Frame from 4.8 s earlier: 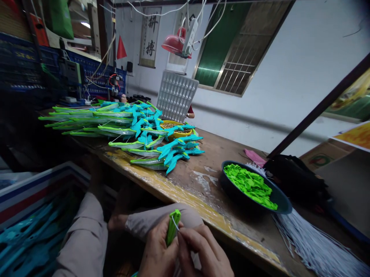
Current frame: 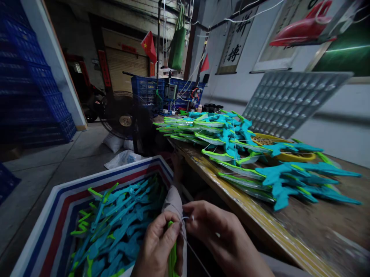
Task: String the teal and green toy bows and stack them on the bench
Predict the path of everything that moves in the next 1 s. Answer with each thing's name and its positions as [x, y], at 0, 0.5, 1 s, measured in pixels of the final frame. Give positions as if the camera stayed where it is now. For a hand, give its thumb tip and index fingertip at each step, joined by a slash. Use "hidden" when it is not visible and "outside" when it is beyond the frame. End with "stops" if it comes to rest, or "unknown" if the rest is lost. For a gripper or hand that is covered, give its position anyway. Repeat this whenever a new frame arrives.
teal and green toy bow: [172, 255] [185, 255] [188, 254]
white bow string: [190, 242] [191, 231] [208, 247]
left hand: [180, 219]/[179, 228] [190, 227]/[189, 234] [194, 225]/[193, 234]
right hand: [189, 220]/[191, 227] [193, 231]/[198, 238] [211, 229]/[207, 241]

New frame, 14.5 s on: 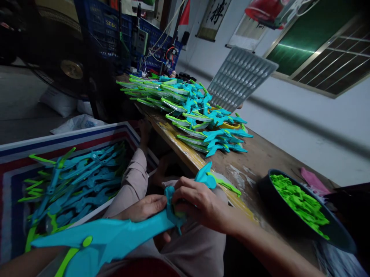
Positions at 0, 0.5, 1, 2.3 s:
small green plastic clip: [179, 212] [180, 203] [179, 203] [178, 215]
right hand: [176, 204]/[174, 208] [187, 202]/[180, 200] [181, 210]/[177, 197] [176, 222]/[179, 220]

